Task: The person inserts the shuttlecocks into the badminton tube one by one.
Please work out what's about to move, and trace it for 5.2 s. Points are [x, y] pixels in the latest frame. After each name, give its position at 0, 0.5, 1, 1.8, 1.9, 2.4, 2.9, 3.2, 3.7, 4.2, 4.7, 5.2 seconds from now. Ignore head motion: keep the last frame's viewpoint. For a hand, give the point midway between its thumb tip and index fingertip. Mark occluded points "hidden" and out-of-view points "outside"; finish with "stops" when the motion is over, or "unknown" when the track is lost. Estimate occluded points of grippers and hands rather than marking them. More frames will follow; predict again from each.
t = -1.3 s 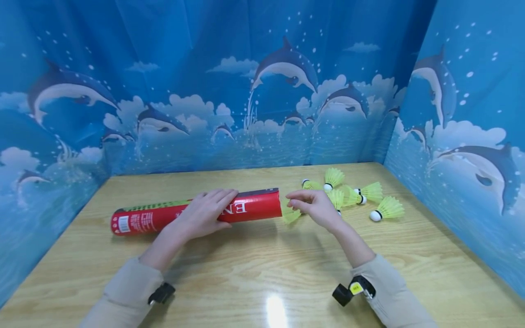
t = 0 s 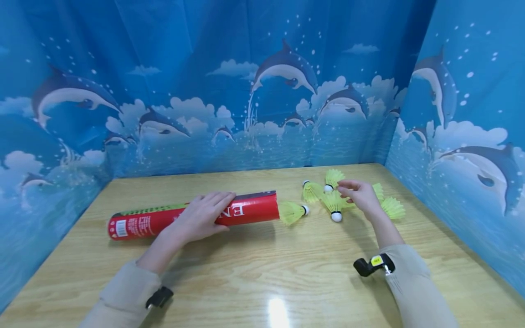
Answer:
yellow shuttlecock: [334, 205] [334, 205] [336, 207] [319, 190] [315, 193] [299, 197] [286, 198] [282, 198] [279, 198] [280, 199] [277, 199] hidden
right hand: [338, 184] [337, 192] [341, 196] [332, 192] [330, 192] [314, 195] [297, 199] [292, 199] [289, 200] [286, 201] [281, 203] [277, 205]

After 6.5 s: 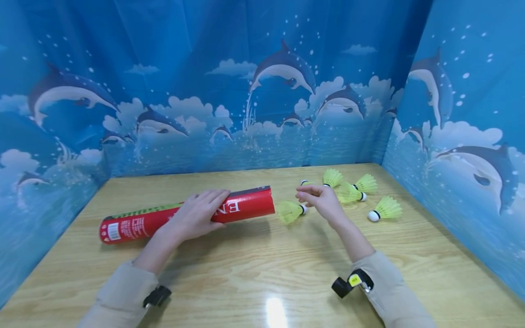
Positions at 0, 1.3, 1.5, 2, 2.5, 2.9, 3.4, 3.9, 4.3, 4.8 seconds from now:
yellow shuttlecock: [290, 212] [288, 218] [286, 220] [289, 218] [297, 218] [300, 204] [286, 206] [279, 206] stops
right hand: [297, 192] [290, 213] [291, 214] [298, 210] [305, 208] [309, 198] [294, 198] [285, 198] stops

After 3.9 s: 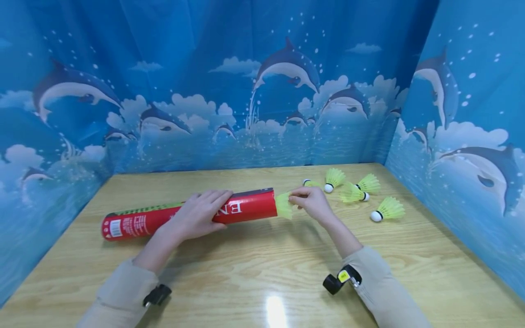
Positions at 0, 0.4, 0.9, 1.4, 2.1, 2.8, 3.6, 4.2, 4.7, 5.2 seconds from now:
right hand: [288, 196] [285, 194] [285, 195] [283, 197] [276, 198] [275, 196] [291, 188] [310, 182] [308, 183] [313, 186]

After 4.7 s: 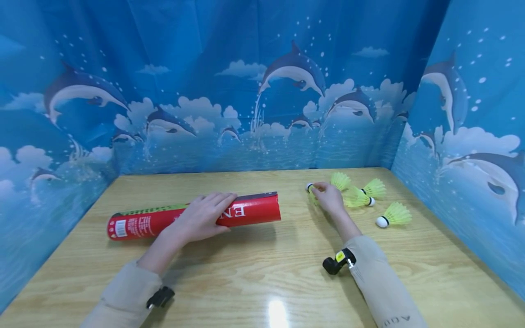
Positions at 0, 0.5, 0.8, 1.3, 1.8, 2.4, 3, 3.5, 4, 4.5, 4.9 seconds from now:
yellow shuttlecock: [313, 193] [313, 196] [314, 196] [313, 199] [304, 200] [296, 201] [287, 206] [284, 206] [284, 207] stops
right hand: [313, 187] [318, 190] [320, 189] [320, 193] [312, 195] [304, 197] [290, 203] [286, 203] [287, 201] [284, 202] [280, 204]

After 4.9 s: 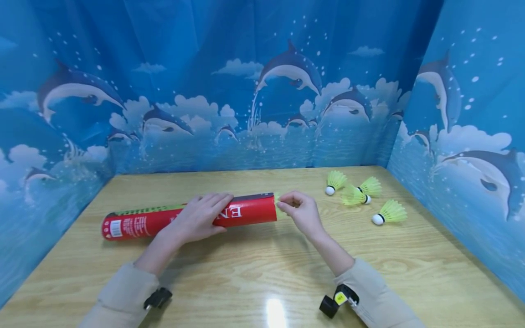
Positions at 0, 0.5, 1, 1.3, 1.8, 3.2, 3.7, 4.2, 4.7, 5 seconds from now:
yellow shuttlecock: [390, 214] [390, 214] [390, 214] [390, 214] [390, 214] [390, 214] [390, 214] [389, 214] [385, 213] [368, 211]
right hand: [278, 202] [275, 204] [274, 206] [277, 204] [288, 206] [386, 197] [404, 201] [401, 207] [396, 207] [379, 205]

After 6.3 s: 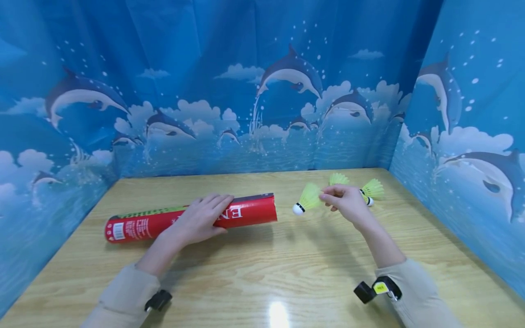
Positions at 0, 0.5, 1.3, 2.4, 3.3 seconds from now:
yellow shuttlecock: [308, 200] [291, 198] [281, 203] stops
right hand: [320, 195] [303, 194] [288, 203] [283, 204] [279, 206]

